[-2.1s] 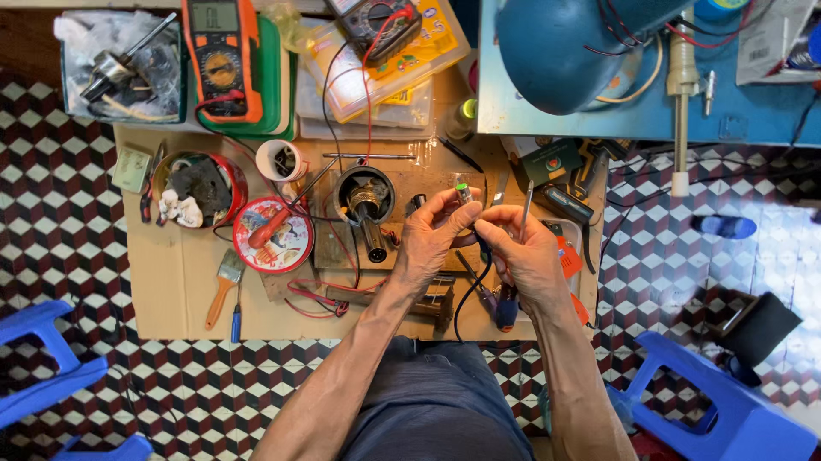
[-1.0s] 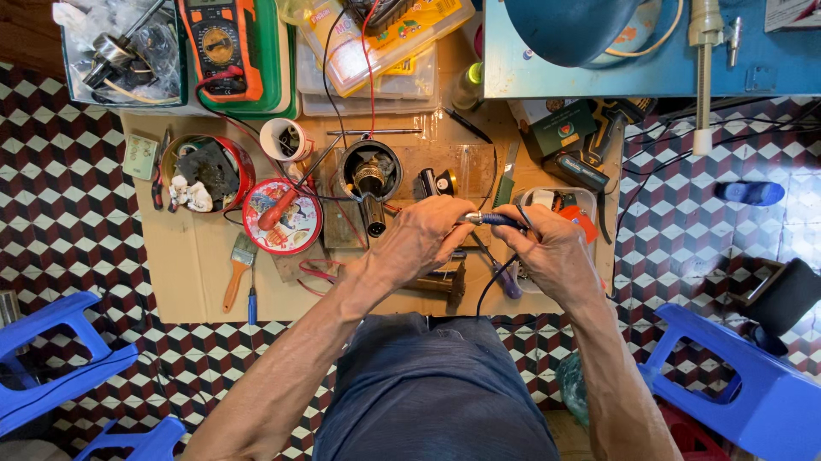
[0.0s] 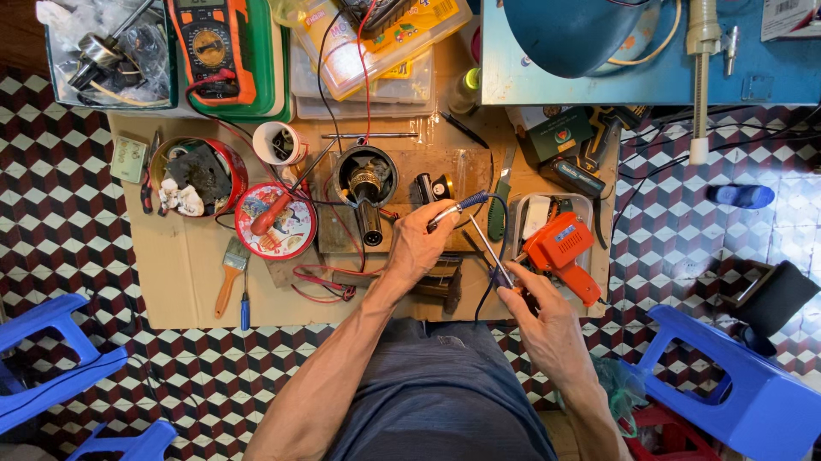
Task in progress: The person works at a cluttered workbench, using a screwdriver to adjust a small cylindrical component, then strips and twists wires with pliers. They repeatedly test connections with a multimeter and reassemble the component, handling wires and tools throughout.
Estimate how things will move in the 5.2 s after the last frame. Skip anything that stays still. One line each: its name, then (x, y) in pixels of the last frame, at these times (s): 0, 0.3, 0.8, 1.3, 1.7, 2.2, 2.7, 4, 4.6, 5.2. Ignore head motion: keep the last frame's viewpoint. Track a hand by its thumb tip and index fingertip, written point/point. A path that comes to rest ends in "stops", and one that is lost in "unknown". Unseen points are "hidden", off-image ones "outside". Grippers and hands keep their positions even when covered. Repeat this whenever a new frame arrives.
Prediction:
cable with silver and blue connector: (467, 202) (468, 205) (468, 204) (477, 206) (475, 203) (476, 207) (475, 208) (478, 212) stops
screwdriver with dark blue and orange handle: (499, 264) (493, 259) (493, 257) (499, 256) (495, 254) (492, 252) (488, 246) (498, 267) (480, 241) (507, 291)
left hand: (455, 215)/(454, 204) (455, 217)/(456, 207) (456, 216)/(455, 207) (464, 220)/(463, 202) (462, 221)/(461, 200) (462, 223)/(462, 201) (461, 225)/(461, 205) (463, 229)/(464, 210) stops
right hand: (505, 291)/(506, 267) (500, 287)/(498, 262) (500, 286)/(501, 258) (507, 257)/(501, 271) (499, 257)/(494, 267) (496, 255)/(490, 267) (490, 253)/(486, 263) (489, 239)/(479, 257) (482, 239)/(476, 247) (483, 236)/(472, 249)

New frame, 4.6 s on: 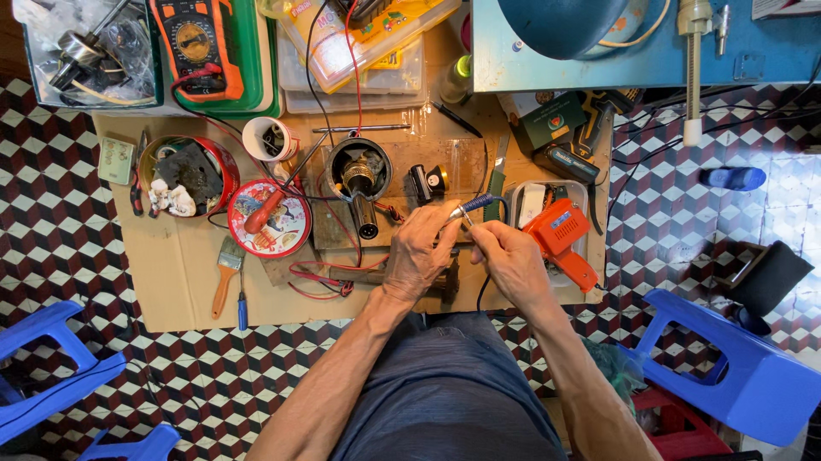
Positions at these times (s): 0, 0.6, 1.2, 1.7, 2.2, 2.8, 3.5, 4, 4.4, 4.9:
cable with silver and blue connector: (471, 205) (471, 205) (470, 206) (461, 206) (457, 207) stops
screwdriver with dark blue and orange handle: (475, 230) (504, 280) (473, 229) (541, 262) (498, 269) (494, 265) (488, 268) stops
left hand: (456, 223)/(456, 203) (454, 224)/(455, 203) (452, 224)/(453, 204) (448, 222)/(455, 224) (441, 221)/(452, 223) (440, 222)/(445, 216) (438, 220)/(438, 208) stops
right hand: (476, 228)/(471, 237) (477, 226)/(466, 239) (472, 223)/(467, 246) (544, 207)/(518, 213) (513, 292)/(514, 278) (505, 289)/(509, 266) (499, 284)/(501, 293) (503, 286)/(500, 292) (500, 292)/(496, 297) (501, 285)/(498, 294)

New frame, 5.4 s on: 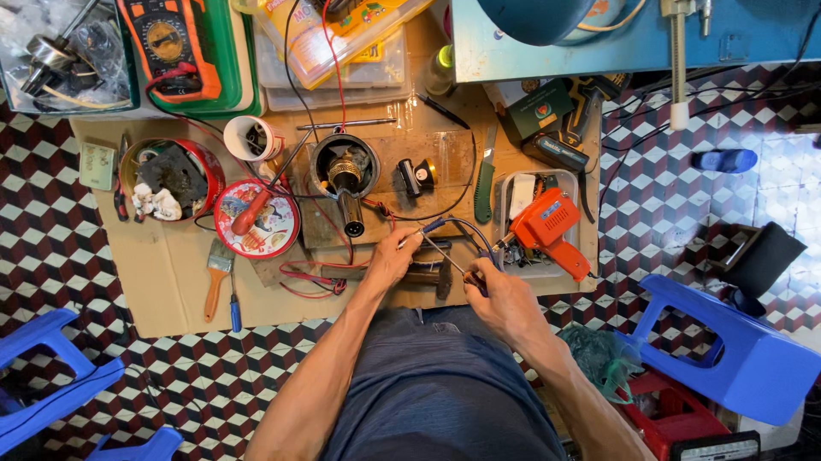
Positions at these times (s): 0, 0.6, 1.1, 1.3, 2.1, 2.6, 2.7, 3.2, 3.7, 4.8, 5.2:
screwdriver with dark blue and orange handle: (460, 269) (450, 257) (438, 248) (434, 244) (436, 248) (441, 250) (439, 250) (435, 253) (434, 254) (427, 244) (426, 241)
left hand: (419, 236)/(422, 235) (414, 234)/(410, 228) (416, 228)/(413, 224) (414, 226)/(412, 220) (411, 224)/(409, 220) (407, 225)/(405, 219) (406, 223)/(406, 216) (412, 224)/(408, 217) stops
right hand: (468, 284)/(474, 269) (456, 268)/(458, 255) (449, 269)/(449, 251) (444, 265)/(444, 250) (438, 254)/(441, 248) (443, 256)/(446, 247) (442, 257)/(446, 247) (437, 259)/(441, 249) (435, 259)/(440, 249) (433, 265)/(432, 254) (425, 247)/(428, 246)

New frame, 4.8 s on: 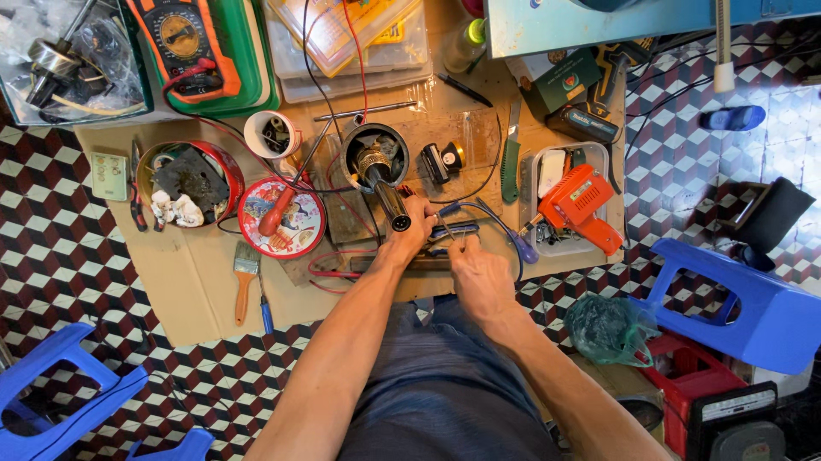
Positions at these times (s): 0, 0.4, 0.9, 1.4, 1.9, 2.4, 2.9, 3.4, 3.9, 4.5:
cable with silver and blue connector: (446, 210) (445, 211) (445, 208) (446, 207) (458, 225) (516, 229) (533, 204) (555, 178) (571, 131) (578, 121)
screwdriver with dark blue and orange handle: (455, 241) (454, 237) (455, 234) (455, 235) (539, 221) hidden hidden hidden (601, 216) (601, 216)
left hand: (436, 219)/(429, 217) (434, 217)/(424, 214) (432, 216)/(427, 214) (434, 215)/(428, 213) (446, 237)/(439, 229) (529, 215)/(509, 199) (531, 158)/(521, 174) (542, 150)/(551, 126) (549, 113)/(561, 104) (563, 93)/(564, 104)
right hand: (463, 262)/(461, 251) (455, 244)/(457, 243) (453, 239)/(455, 235) (459, 239)/(460, 238) (537, 235)/(535, 227) (536, 216)/(511, 211) (536, 220)/(519, 215) (553, 205)/(536, 192) (586, 165)/(586, 149) (600, 145)/(587, 141)

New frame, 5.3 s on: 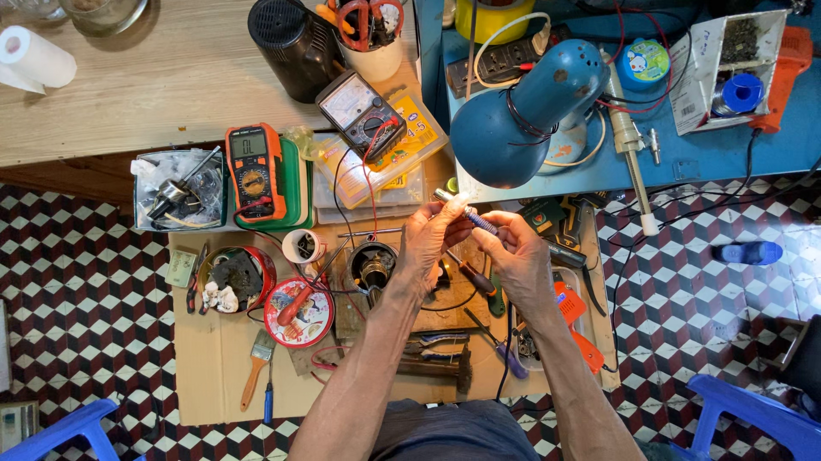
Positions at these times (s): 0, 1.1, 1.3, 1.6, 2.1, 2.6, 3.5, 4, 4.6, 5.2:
cable with silver and blue connector: (476, 219) (480, 210) (476, 209) (474, 211) (467, 209) (466, 211) (444, 218) (449, 204) (445, 210) (454, 223)
left hand: (458, 201)/(457, 205) (465, 193)/(471, 197) (462, 189)/(468, 195) (463, 191)/(466, 201) (449, 188)/(454, 194) (448, 190)/(457, 196) (432, 191)/(432, 202) (426, 187)/(427, 198) (423, 189)/(429, 193) (446, 204)/(450, 188)
right hand: (479, 232)/(482, 218) (481, 221)/(482, 214) (478, 224)/(482, 215) (480, 225)/(482, 210) (474, 241)/(478, 227) (470, 280)/(466, 272) (545, 247)/(528, 256) (494, 290)/(485, 300) (472, 307)/(466, 320) (488, 308)/(483, 296)

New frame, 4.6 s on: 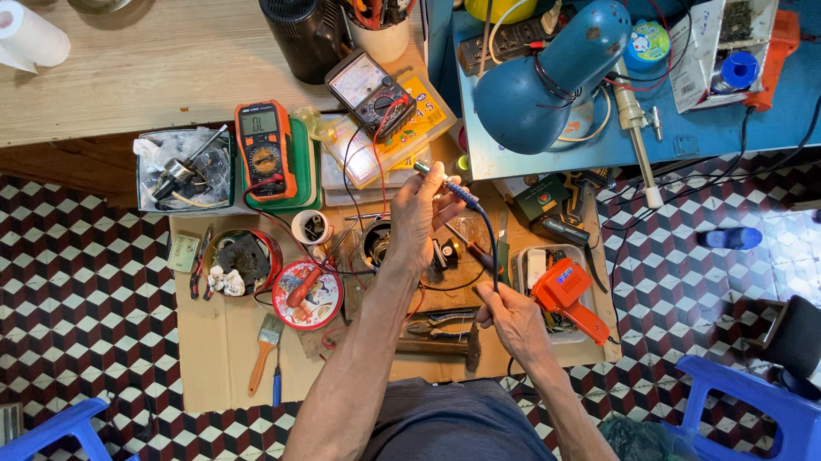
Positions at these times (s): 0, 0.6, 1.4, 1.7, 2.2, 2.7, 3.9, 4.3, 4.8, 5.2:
cable with silver and blue connector: (458, 192) (468, 204) (474, 202) (467, 194) (454, 191) (466, 190) (484, 247) (567, 312) (630, 413) (405, 453)
left hand: (439, 169)/(442, 175) (462, 183)/(463, 170) (462, 187)/(483, 193) (457, 182)/(477, 183) (438, 169)/(453, 178) (454, 176)/(467, 182) (481, 271)/(499, 239) (531, 347)/(540, 338) (623, 451)/(633, 422) outside/(314, 411)
right hand: (485, 288)/(478, 302) (502, 286)/(496, 277) (476, 209)/(478, 204) (475, 204)/(463, 210) (483, 213)/(468, 211) (484, 211)/(469, 210) (519, 268)/(505, 251) (596, 311)/(584, 282) outside/(644, 416) outside

